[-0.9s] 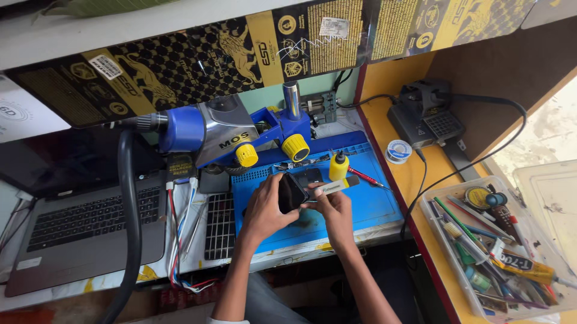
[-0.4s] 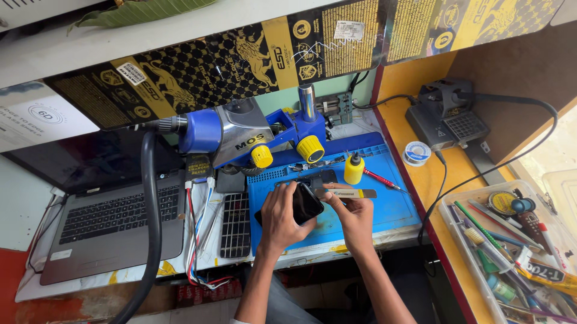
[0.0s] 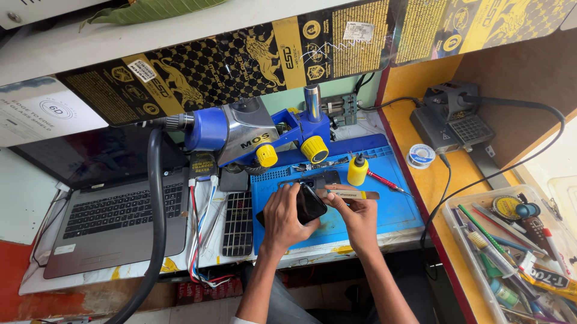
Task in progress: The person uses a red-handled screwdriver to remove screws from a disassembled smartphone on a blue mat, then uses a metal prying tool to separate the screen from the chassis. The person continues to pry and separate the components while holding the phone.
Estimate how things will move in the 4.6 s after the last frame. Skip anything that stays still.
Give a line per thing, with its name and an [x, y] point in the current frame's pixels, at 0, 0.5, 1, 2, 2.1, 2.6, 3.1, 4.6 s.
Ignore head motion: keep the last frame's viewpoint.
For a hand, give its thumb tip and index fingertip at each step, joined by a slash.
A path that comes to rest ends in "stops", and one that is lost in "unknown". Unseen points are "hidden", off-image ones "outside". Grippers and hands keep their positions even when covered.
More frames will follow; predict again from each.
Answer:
black smartphone: [303, 206] [305, 207] [306, 205] [305, 215] [304, 215] [302, 218] [300, 219] [293, 220]
flat metal prying tool with yellow label: [351, 194] [344, 197] [325, 210] [333, 189] [327, 193] [316, 204] [353, 202] [321, 208]
left hand: [315, 216]/[299, 186] [319, 218]/[301, 186] [322, 213]/[304, 182] [324, 227]/[317, 193] [325, 228]/[317, 194] [323, 228]/[313, 200] [320, 229]/[303, 198] [311, 220]/[299, 206]
right hand: [329, 196]/[327, 187] [327, 197]/[325, 186] [317, 200]/[317, 186] [334, 191]/[328, 188] [333, 193]/[326, 190] [328, 199]/[318, 197] [334, 203]/[331, 203] [320, 207]/[310, 208]

